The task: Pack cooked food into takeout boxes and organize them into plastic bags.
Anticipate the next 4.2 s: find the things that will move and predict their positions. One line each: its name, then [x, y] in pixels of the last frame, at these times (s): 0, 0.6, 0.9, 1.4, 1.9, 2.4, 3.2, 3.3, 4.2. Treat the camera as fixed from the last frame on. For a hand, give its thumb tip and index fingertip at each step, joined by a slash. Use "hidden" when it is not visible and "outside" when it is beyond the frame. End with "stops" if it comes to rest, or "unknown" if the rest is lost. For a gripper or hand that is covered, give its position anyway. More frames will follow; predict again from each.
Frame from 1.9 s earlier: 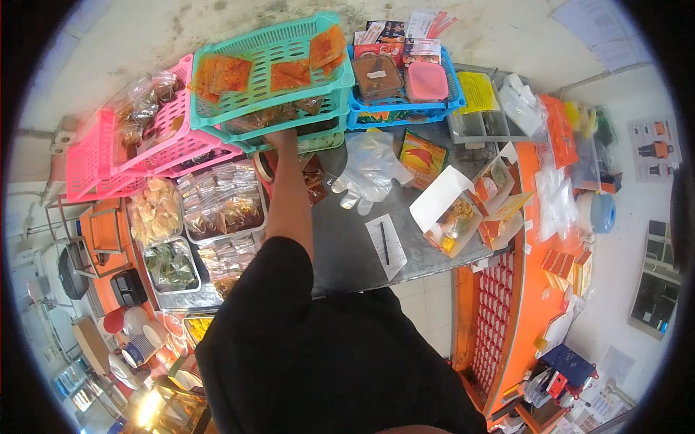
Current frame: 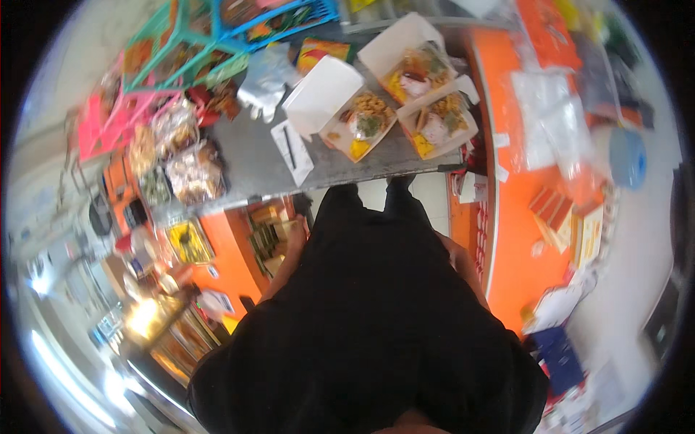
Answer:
white and yellow takeout box: [357, 122] [357, 122] [357, 122] [351, 152] [355, 151] [356, 151] [353, 157] [354, 156] [348, 161]
left hand: [301, 207]/[292, 196] [327, 250]/[326, 248] [340, 156]/[338, 157] [331, 155]/[323, 149] [328, 139]/[330, 143] [333, 147]/[327, 147] [327, 164]/[325, 148] [331, 164]/[327, 145] [349, 181]/[350, 152]
right hand: [438, 237]/[424, 236] [425, 205]/[437, 210] [385, 140]/[384, 154] [383, 167]/[394, 178] [395, 155]/[399, 152] [394, 155]/[398, 153] [400, 157]/[396, 140] [400, 158]/[395, 138] [389, 174]/[381, 147]

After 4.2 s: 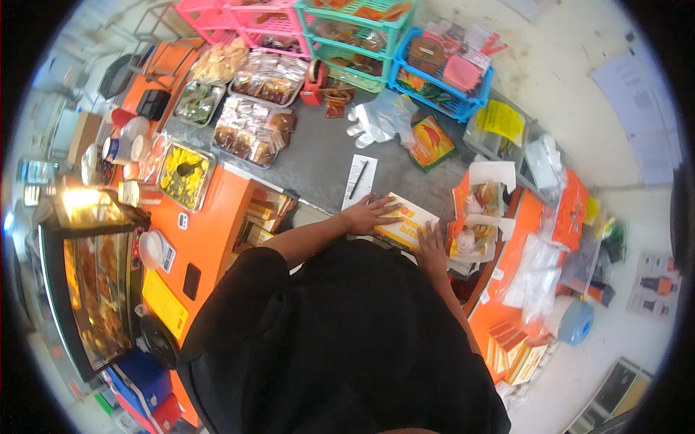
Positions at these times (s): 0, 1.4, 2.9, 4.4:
white and yellow takeout box: [405, 221] [319, 159] [320, 159] [304, 161]
white and yellow takeout box: [475, 241] [475, 241] [475, 241] [452, 235]
left hand: [382, 235]/[401, 215] [326, 188]/[327, 157] [315, 184]/[315, 161] [414, 214]/[408, 213]
right hand: [413, 250]/[423, 227] [372, 142]/[374, 142] [317, 186]/[323, 196] [471, 247]/[484, 239]

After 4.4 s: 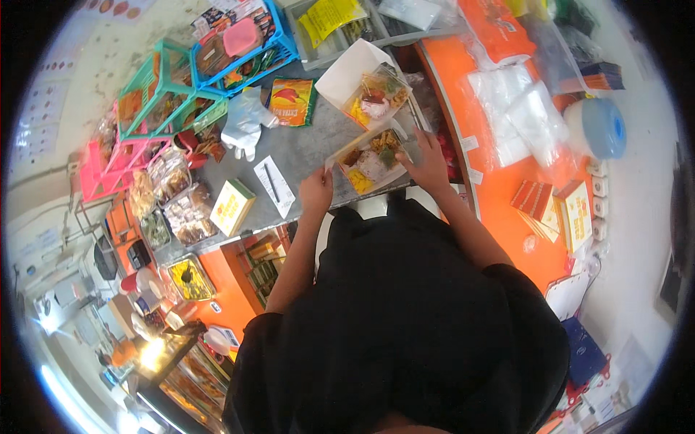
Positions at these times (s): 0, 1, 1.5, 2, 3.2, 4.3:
white and yellow takeout box: [372, 159] [378, 162] [375, 167] [374, 161] [366, 159] [226, 207]
left hand: [330, 170]/[328, 172] [360, 196]/[347, 170] [372, 193]/[353, 164] [369, 186]/[373, 162] [373, 182]/[375, 147] [249, 219]/[225, 194]
right hand: [406, 150]/[414, 131] [417, 159]/[403, 140] [414, 175]/[399, 148] [413, 164]/[397, 149] [397, 172]/[381, 156] [211, 133]/[217, 132]

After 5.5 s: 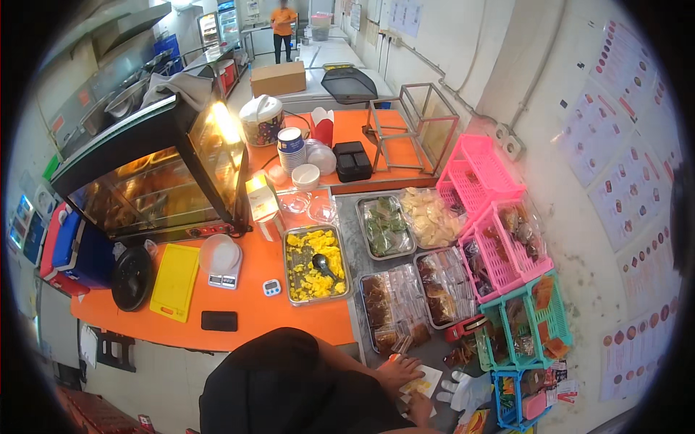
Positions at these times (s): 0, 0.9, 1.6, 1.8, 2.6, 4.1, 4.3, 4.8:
white and yellow takeout box: [418, 380] [419, 378] [412, 366] stops
left hand: [400, 392]/[422, 374] [393, 389]/[424, 370] [418, 423]/[433, 416] outside outside outside stops
right hand: [424, 385]/[418, 388] [400, 391]/[400, 392] outside outside outside outside stops

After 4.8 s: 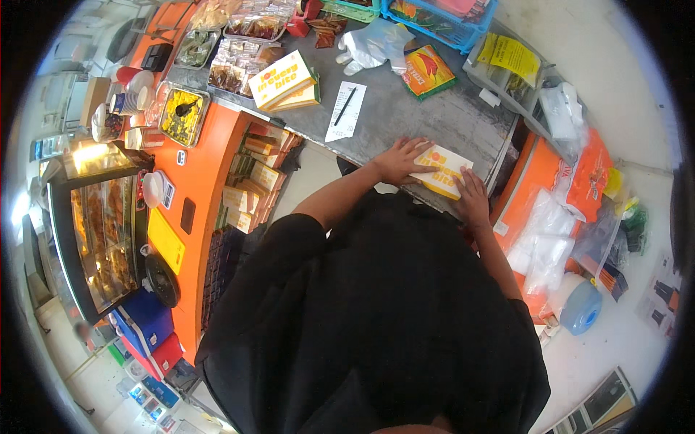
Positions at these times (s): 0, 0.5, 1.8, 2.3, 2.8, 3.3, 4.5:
white and yellow takeout box: [441, 170] [442, 164] [288, 74] [296, 85] [296, 84] [298, 82] [284, 70]
left hand: [415, 184]/[437, 171] [425, 183]/[449, 167] [284, 94]/[268, 68] [291, 102]/[285, 72] [291, 101]/[286, 73] [295, 101]/[291, 73] [286, 91]/[275, 68]
right hand: [453, 197]/[456, 176] [452, 192]/[448, 168] [332, 39]/[331, 41] [317, 26]/[321, 26] [312, 41]/[313, 41] [317, 38]/[318, 41] [374, 119]/[378, 121]

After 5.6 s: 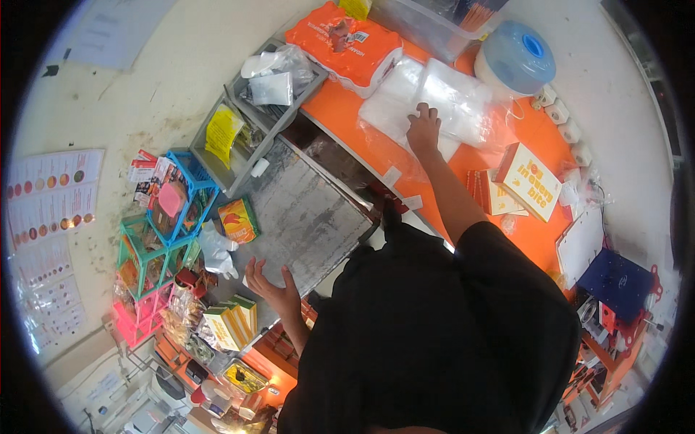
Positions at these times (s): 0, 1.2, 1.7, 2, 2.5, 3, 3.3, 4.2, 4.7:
clear plastic bag: [418, 114] [380, 125] [373, 136] [412, 155] [341, 179] [277, 245] [282, 252] [260, 269] [291, 255]
left hand: [283, 268]/[263, 261] [307, 235]/[303, 213] [291, 161]/[305, 142] [349, 137]/[357, 122] [379, 225]/[363, 214] [234, 269]/[243, 266] [268, 273]/[259, 269] [204, 290]/[200, 278] [249, 260]/[251, 254]
right hand: [415, 124]/[409, 123] [437, 52]/[418, 45] [482, 100]/[482, 83] [521, 108]/[516, 88] [378, 198]/[385, 190] [337, 206]/[357, 204] [304, 202]/[310, 203] [337, 233]/[331, 232] [325, 234]/[320, 217]

